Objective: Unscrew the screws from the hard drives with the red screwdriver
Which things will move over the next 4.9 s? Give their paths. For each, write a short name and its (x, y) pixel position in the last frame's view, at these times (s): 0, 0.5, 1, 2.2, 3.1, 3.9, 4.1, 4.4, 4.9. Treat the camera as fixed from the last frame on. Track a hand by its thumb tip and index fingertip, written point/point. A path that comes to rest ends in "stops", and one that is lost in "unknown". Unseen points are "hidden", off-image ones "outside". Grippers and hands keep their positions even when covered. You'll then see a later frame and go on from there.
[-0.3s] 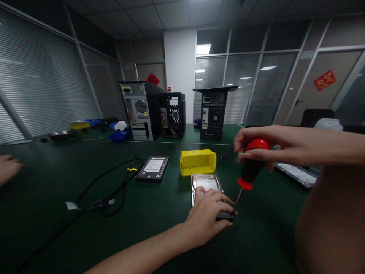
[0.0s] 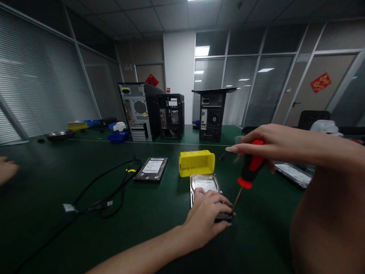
red and black screwdriver: (248, 175) (245, 177) (247, 179) (243, 179) (242, 175) (243, 173) (243, 174) (242, 174) (239, 172)
left hand: (231, 227)/(237, 217) (235, 227)/(236, 217) (236, 225)/(236, 217) (235, 225)/(236, 217) (235, 224)/(236, 215) (236, 224)/(238, 213) (236, 224)/(237, 214) (233, 223)/(238, 213) (224, 222)/(238, 213)
right hand: (235, 154)/(240, 160) (233, 149)/(229, 158) (245, 172)/(235, 164) (248, 174)/(230, 159) (239, 164)/(231, 155) (245, 165)/(228, 149) (246, 165)/(232, 158) (250, 170)/(229, 153) (243, 165)/(226, 151)

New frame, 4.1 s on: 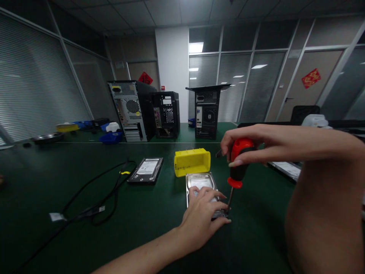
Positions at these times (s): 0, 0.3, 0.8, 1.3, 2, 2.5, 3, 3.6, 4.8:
red and black screwdriver: (237, 174) (235, 174) (233, 172) (234, 172) (237, 171) (232, 168) (236, 170) stops
left hand: (232, 223)/(233, 213) (229, 222)/(233, 211) (220, 222)/(233, 212) (223, 220)/(233, 202) (222, 219)/(235, 202) (208, 197)/(219, 202) (225, 224)/(224, 206) (221, 220)/(225, 209) (220, 217)/(226, 208)
right hand: (239, 164)/(225, 157) (244, 170)/(222, 152) (236, 165)/(219, 151) (237, 165)/(223, 151) (240, 166)/(226, 151) (231, 158)/(219, 149) (230, 158)/(230, 155) (241, 164)/(229, 154) (226, 146)/(229, 151)

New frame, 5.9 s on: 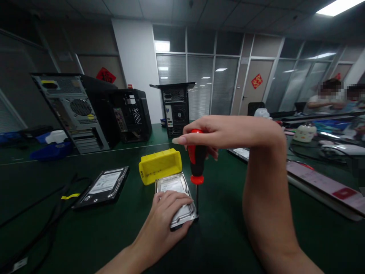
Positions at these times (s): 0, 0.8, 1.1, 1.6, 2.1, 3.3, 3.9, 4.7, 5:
left hand: (185, 219)/(194, 204) (185, 221)/(194, 204) (188, 222)/(196, 207) (196, 224)/(200, 211) stops
right hand: (179, 147)/(189, 153) (175, 140)/(184, 151) (176, 151)/(180, 158) (179, 151)/(179, 153) (191, 160)/(187, 151) (184, 149)/(184, 151) (193, 163)/(186, 153) (193, 166)/(184, 153) (202, 174)/(187, 156)

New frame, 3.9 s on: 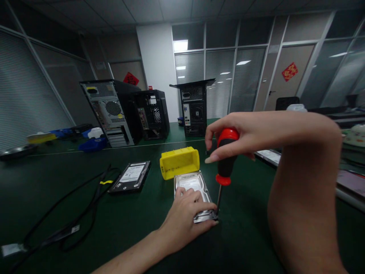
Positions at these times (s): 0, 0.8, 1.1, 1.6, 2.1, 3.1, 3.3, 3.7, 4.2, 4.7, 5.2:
red and black screwdriver: (225, 171) (223, 171) (223, 174) (219, 170) (220, 171) (220, 170) (222, 172) (223, 172) (224, 180) stops
right hand: (217, 161)/(208, 151) (218, 165)/(207, 151) (229, 173)/(210, 154) (216, 160)/(206, 146) (219, 164)/(206, 148) (210, 152)/(206, 149) (215, 153)/(201, 147) (225, 161)/(203, 139) (231, 162)/(205, 151) (211, 155)/(198, 151) (209, 153)/(206, 157)

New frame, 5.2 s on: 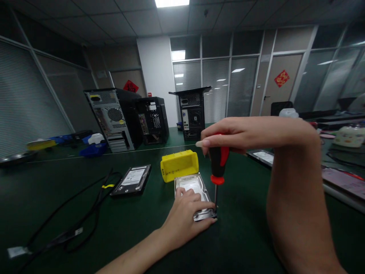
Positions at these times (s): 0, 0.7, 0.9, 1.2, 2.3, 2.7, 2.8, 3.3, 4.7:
right hand: (205, 150)/(204, 156) (204, 147)/(203, 153) (207, 152)/(195, 153) (204, 149)/(199, 146) (202, 145)/(204, 145) (203, 152)/(205, 152) (204, 152)/(207, 152) (209, 161)/(210, 149) (202, 138)/(203, 147)

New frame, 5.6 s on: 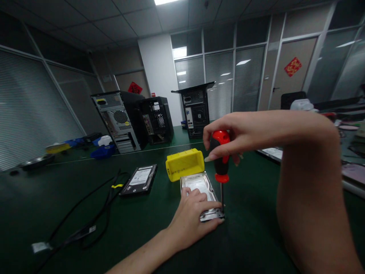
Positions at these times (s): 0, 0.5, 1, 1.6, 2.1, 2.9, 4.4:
right hand: (211, 161)/(209, 153) (205, 145)/(204, 152) (210, 151)/(205, 155) (221, 158)/(209, 151) (206, 148)/(200, 153) (209, 155)/(218, 158) (207, 161)/(206, 161)

